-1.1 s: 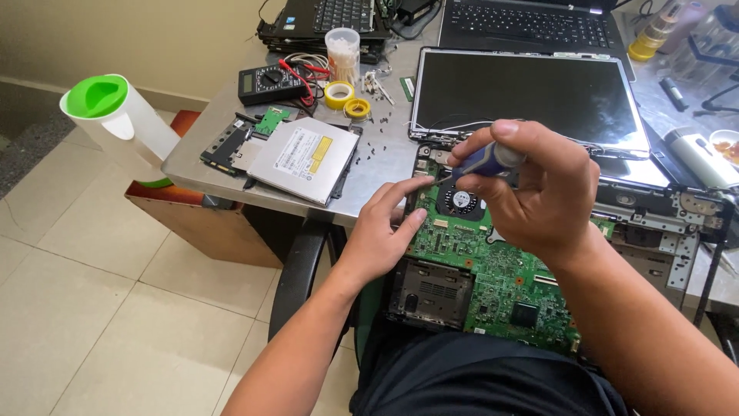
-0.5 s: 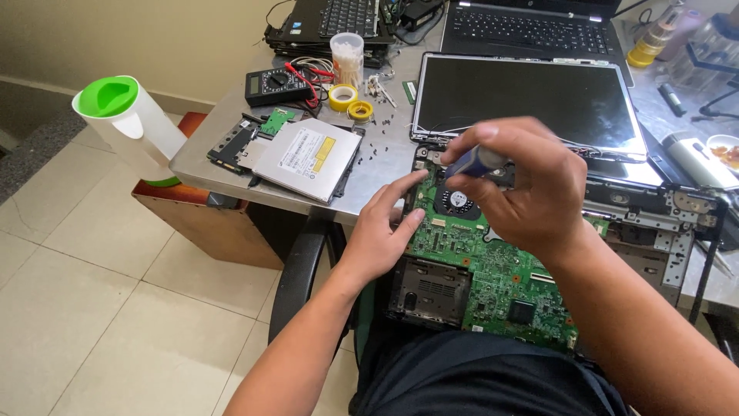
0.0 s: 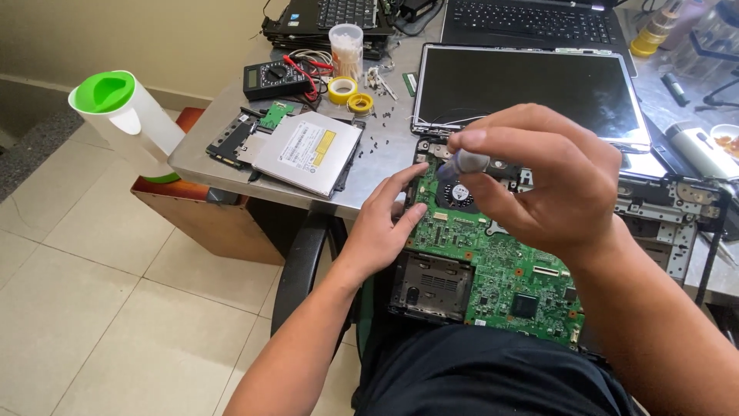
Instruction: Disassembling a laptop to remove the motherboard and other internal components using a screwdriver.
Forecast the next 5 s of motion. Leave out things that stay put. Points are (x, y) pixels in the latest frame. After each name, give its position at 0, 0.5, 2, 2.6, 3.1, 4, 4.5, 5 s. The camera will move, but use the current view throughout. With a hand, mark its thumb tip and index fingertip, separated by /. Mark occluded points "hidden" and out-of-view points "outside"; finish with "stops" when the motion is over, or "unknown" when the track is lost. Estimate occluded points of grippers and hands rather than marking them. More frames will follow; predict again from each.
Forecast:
blue and grey screwdriver: (460, 164) (461, 159) (464, 171) (463, 166) (468, 152) (468, 151) (466, 155) (464, 162)
left hand: (422, 206)/(427, 165) (421, 205)/(431, 169) (421, 206)/(429, 182) stops
right hand: (462, 167)/(467, 139) (471, 151)/(462, 140) (458, 180)/(459, 147) (466, 160)/(465, 145) (475, 151)/(477, 127) (467, 153)/(472, 133) (467, 164)/(477, 133) (461, 163)/(473, 146)

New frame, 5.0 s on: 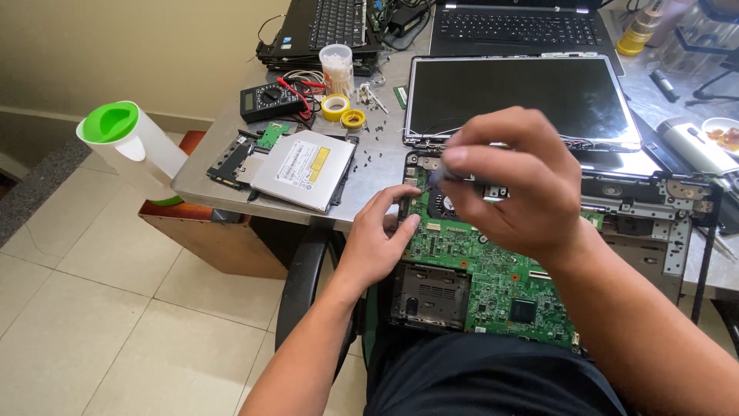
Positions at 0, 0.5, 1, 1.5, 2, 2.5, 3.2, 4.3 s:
right hand: (443, 175)/(451, 160) (454, 179)/(444, 159) (440, 181)/(446, 161) (445, 183)/(444, 165) (441, 181)/(446, 157) (454, 170)/(456, 148) (436, 193)/(438, 174) (448, 178)/(450, 164)

